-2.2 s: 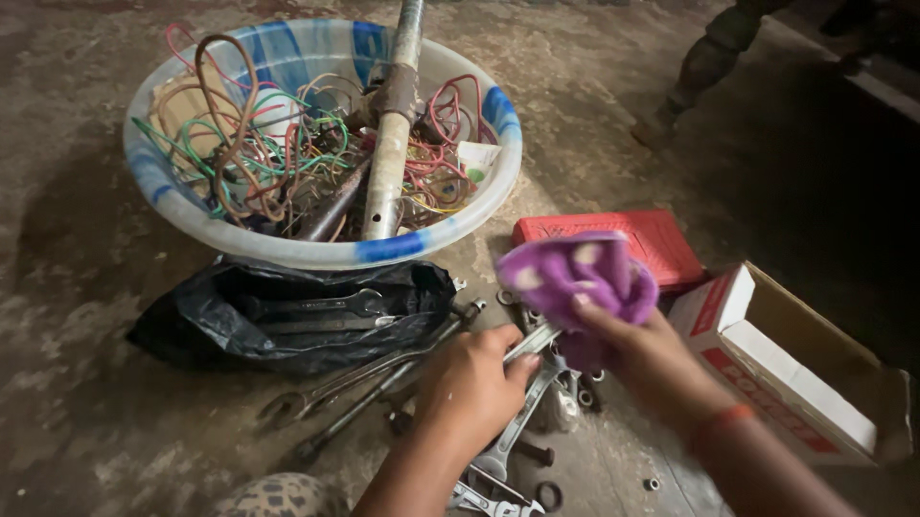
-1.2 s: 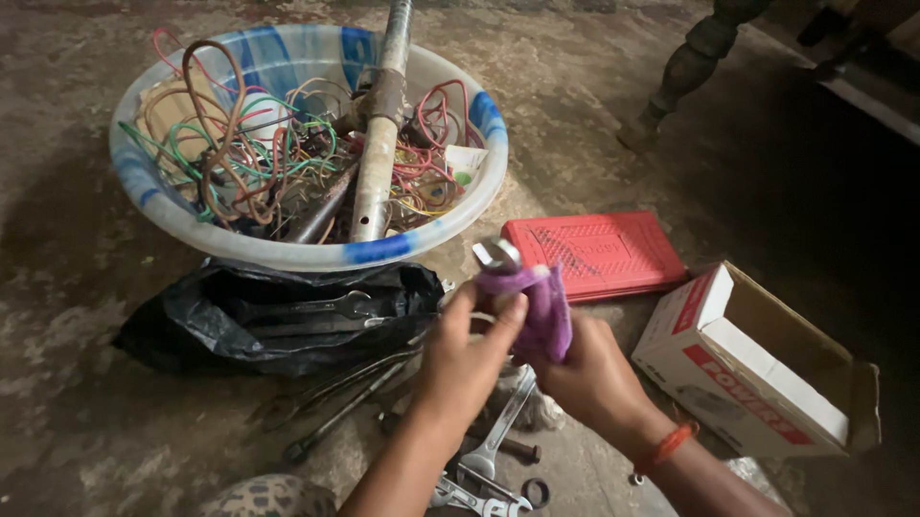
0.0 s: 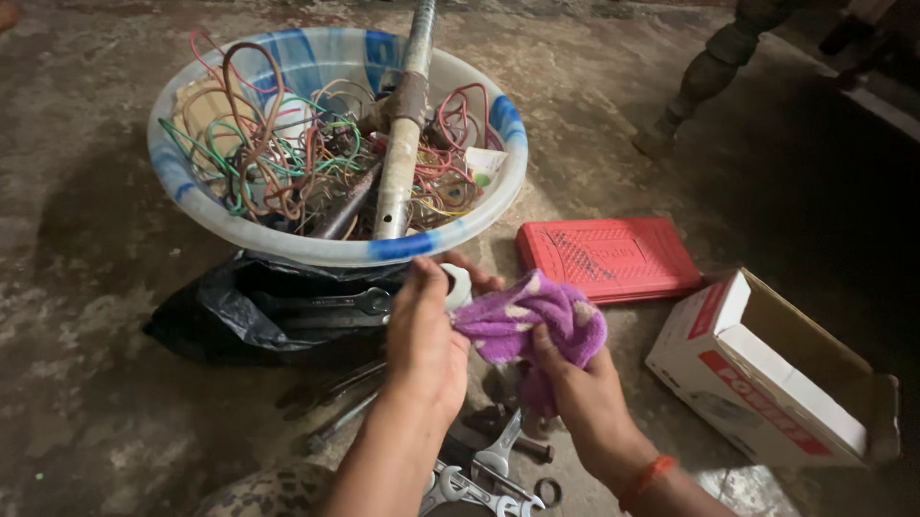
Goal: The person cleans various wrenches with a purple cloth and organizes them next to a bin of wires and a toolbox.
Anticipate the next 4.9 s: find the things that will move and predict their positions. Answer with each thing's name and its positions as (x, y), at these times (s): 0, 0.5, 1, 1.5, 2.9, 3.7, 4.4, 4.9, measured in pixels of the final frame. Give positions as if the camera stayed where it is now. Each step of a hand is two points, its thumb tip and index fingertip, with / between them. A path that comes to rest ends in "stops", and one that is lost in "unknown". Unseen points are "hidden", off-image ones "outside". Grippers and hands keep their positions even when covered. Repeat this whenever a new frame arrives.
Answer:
purple cloth: (535, 327) (523, 334) (590, 271) (413, 287) (594, 313) (664, 301) (632, 281) (555, 311)
silver open-end wrench: (482, 309) (454, 314) (483, 290) hidden (356, 315) stops
silver open-end wrench: (506, 439) (506, 439) (506, 439) (506, 439) (556, 360) (603, 353) (580, 322) (529, 307)
black plastic bag: (287, 313) (287, 313) (287, 313) (267, 311) (310, 316) stops
left hand: (416, 257)/(455, 264) (372, 239)/(410, 246) (407, 269)/(411, 285) (400, 350)/(401, 356) (532, 381)/(535, 349) (584, 380)/(578, 393) (580, 366)/(569, 386) (543, 295)/(512, 287)
right hand: (537, 336)/(533, 336) (504, 374)/(503, 342) (596, 312)/(594, 278) (446, 307)/(427, 267) (607, 337)/(622, 297) (666, 292)/(641, 278) (639, 266)/(612, 265) (553, 338)/(552, 341)

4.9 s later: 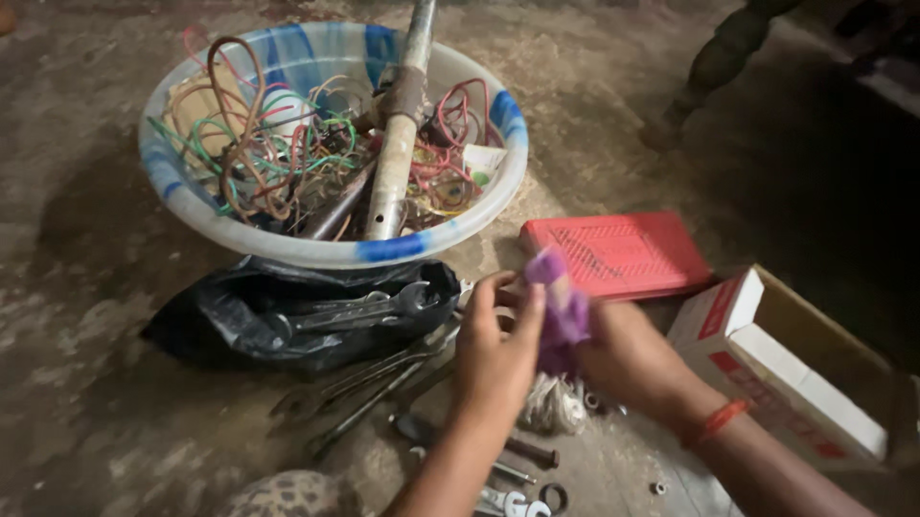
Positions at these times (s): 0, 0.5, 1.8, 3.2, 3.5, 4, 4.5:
purple cloth: (558, 309) (531, 348) (416, 292) (595, 397) (575, 340) (581, 351) (534, 332)
silver open-end wrench: (529, 304) (516, 307) (349, 298) (335, 308) stops
small dark wrench: hidden hidden hidden hidden (533, 318) (529, 305) (496, 283)
black plastic bag: (302, 316) (302, 316) (248, 314) (298, 309) stops
left hand: (543, 292)/(512, 284) (503, 293)/(513, 293) (350, 291)/(293, 305) (516, 417)/(527, 417) (556, 355)/(546, 309) (540, 324)/(543, 289) (497, 297)/(488, 270)
right hand: (554, 336)/(554, 340) (531, 367)/(537, 352) (459, 290)/(421, 262) (602, 374)/(590, 359) (589, 354)/(577, 311) (563, 311)/(542, 335) (523, 311)/(516, 289)

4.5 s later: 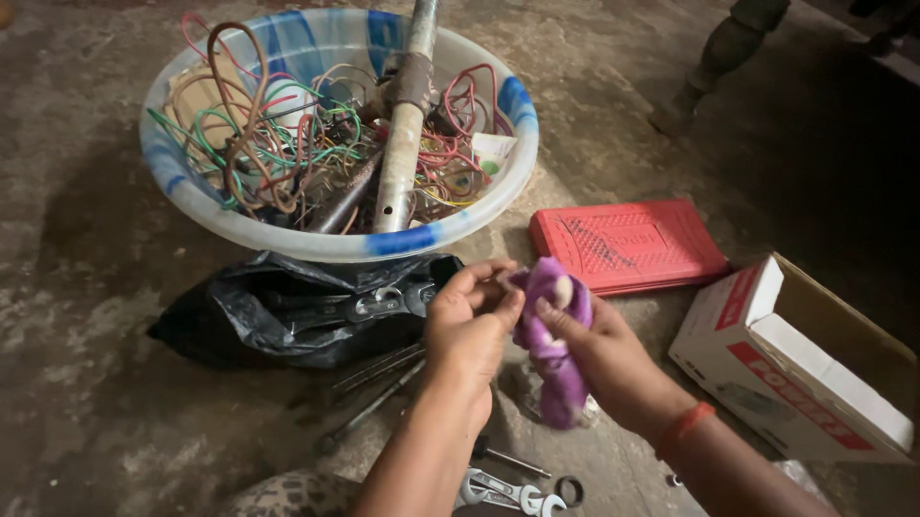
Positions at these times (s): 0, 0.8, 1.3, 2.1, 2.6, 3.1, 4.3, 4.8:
purple cloth: (555, 333) (447, 284) (466, 298) (483, 336) (633, 287) (586, 274) (636, 265) (653, 242)
small dark wrench: (515, 283) (375, 284) hidden hidden hidden hidden hidden hidden
long tarnished wrench: (371, 373) hidden hidden hidden (526, 291) (551, 341) (550, 321) (587, 312)
black plastic bag: (302, 312) (264, 314) (279, 316) (304, 316) stops
left hand: (516, 298)/(506, 270) (335, 284)/(298, 289) (364, 284)/(310, 268) (469, 322)/(458, 325) (502, 317)/(512, 288) (551, 333)/(564, 339) (557, 321)/(549, 329) (579, 331)/(567, 361)
right hand: (544, 312)/(535, 289) (438, 307)/(416, 263) (452, 317)/(449, 295) (491, 349)/(479, 323) (606, 247)/(599, 257) (567, 278)/(594, 250) (695, 237)/(640, 239) (663, 218)/(641, 225)

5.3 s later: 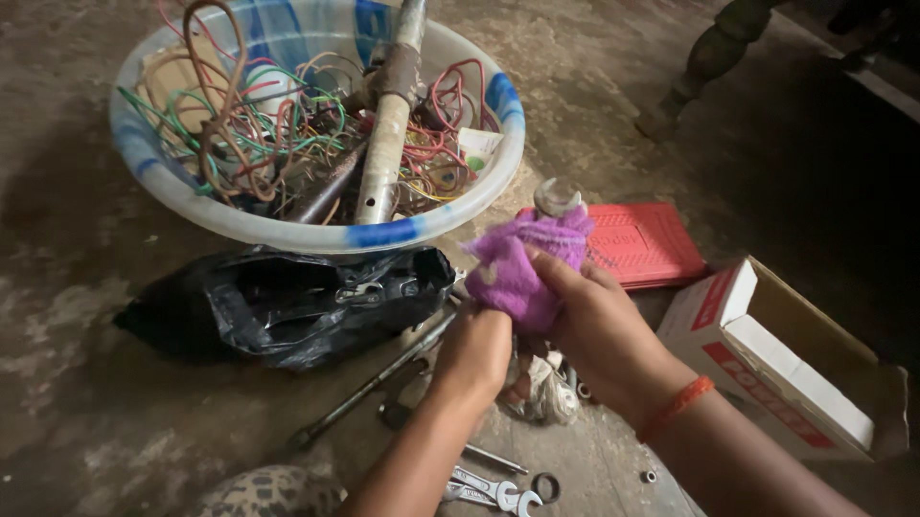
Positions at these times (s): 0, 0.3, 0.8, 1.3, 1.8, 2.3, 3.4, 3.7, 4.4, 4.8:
purple cloth: (526, 267) (524, 288) (514, 304) (533, 312) (556, 296) (475, 286) (534, 420) (539, 358) (553, 401) (628, 398)
long tarnished wrench: (525, 273) (527, 283) (481, 272) (457, 267) (472, 247) (393, 276) (350, 302) stops
black-handled screwdriver: (460, 447) (460, 447) (460, 447) (460, 447) (460, 447) (460, 447) (463, 424) (480, 360) (537, 412) (543, 398)
black plastic bag: (287, 307) (287, 307) (287, 307) (287, 307) (287, 307) (250, 305) (276, 309) stops
left hand: (513, 297)/(535, 333) (491, 285)/(504, 295) (461, 232)/(487, 232) (420, 227)/(427, 228) (429, 230)/(453, 237) (360, 320)/(364, 308) (446, 383)/(458, 382) (465, 368)/(469, 330) (541, 448)/(511, 414) (593, 420)/(557, 372)
right hand: (543, 244)/(507, 258) (548, 278)/(518, 281) (512, 325)/(498, 302) (523, 302)/(514, 289) (541, 320)/(538, 293) (506, 309)/(482, 266) (545, 449)/(528, 408) (550, 416)/(562, 337) (550, 435)/(550, 417) (614, 410)/(582, 398)

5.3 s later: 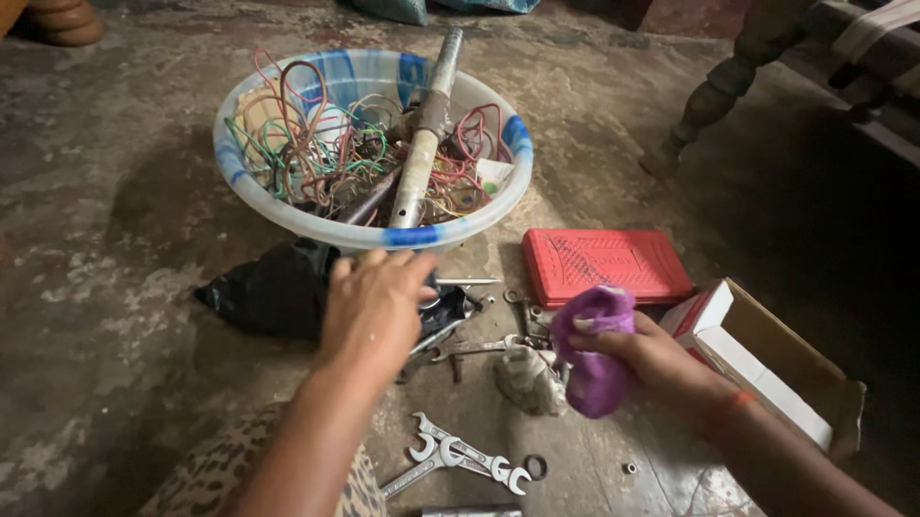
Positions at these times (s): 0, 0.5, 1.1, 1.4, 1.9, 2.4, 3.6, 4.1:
purple cloth: (597, 348) (562, 333) (441, 466) (480, 410) (603, 316) (567, 303) (578, 310) (549, 297)
black-handled screwdriver: (436, 281) (405, 286) (388, 323) stops
silver open-end wrench: (414, 472) (414, 472) (408, 469) (436, 426) (523, 333) (514, 309) (530, 334) (517, 334)
left hand: (434, 287)/(430, 269) (390, 286)/(407, 282) (464, 345)/(466, 345) (471, 346)/(473, 348) (512, 346)/(502, 353) (502, 326)/(496, 328) (509, 375)/(519, 373) (508, 360)/(511, 367)
right hand: (579, 332)/(569, 321) (547, 332)/(541, 317) (458, 479)/(442, 448) (478, 418)/(483, 392) (600, 281)/(595, 276) (578, 260)/(563, 263) (566, 310)/(577, 285) (555, 322)/(554, 291)

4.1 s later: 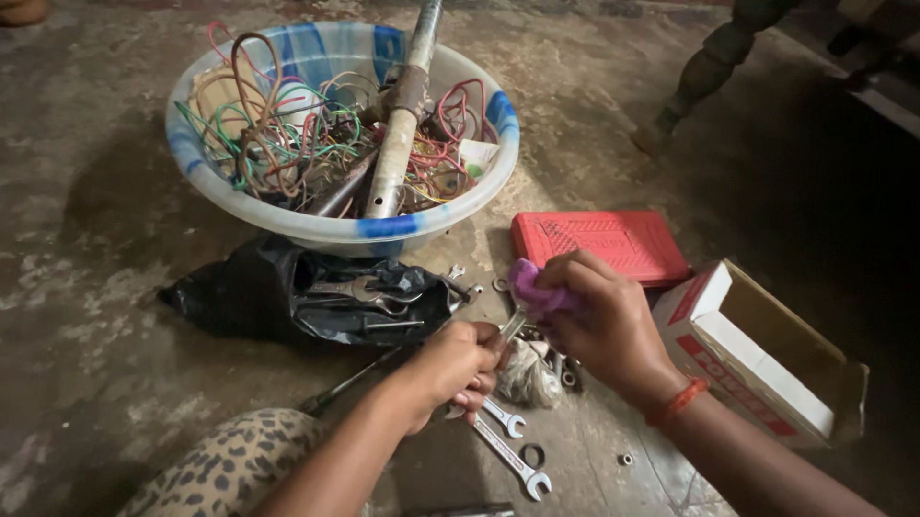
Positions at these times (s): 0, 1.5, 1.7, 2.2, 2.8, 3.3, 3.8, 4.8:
purple cloth: (539, 292) (521, 293) (528, 303) (490, 314) (512, 293) (404, 268) (386, 278) (518, 379)
silver open-end wrench: (506, 333) (518, 275) (516, 271) (455, 279) (430, 264) (352, 276) (352, 287) (353, 305)
black plastic bag: (305, 294) (305, 294) (305, 294) (305, 294) (305, 294) (270, 291) (260, 290) (305, 298)
left hand: (498, 358)/(501, 365) (509, 319)/(489, 272) (493, 323)/(483, 319) (442, 260)/(454, 259) (371, 263)/(369, 261) (374, 312)/(384, 319) (375, 304)/(357, 264) (481, 390)/(486, 390)
right hand: (547, 318)/(544, 286) (536, 272)/(510, 265) (527, 282)/(518, 264) (481, 314)/(480, 266) (511, 296)/(495, 266) (427, 283)/(391, 247) (406, 293)/(367, 254) (538, 401)/(518, 359)

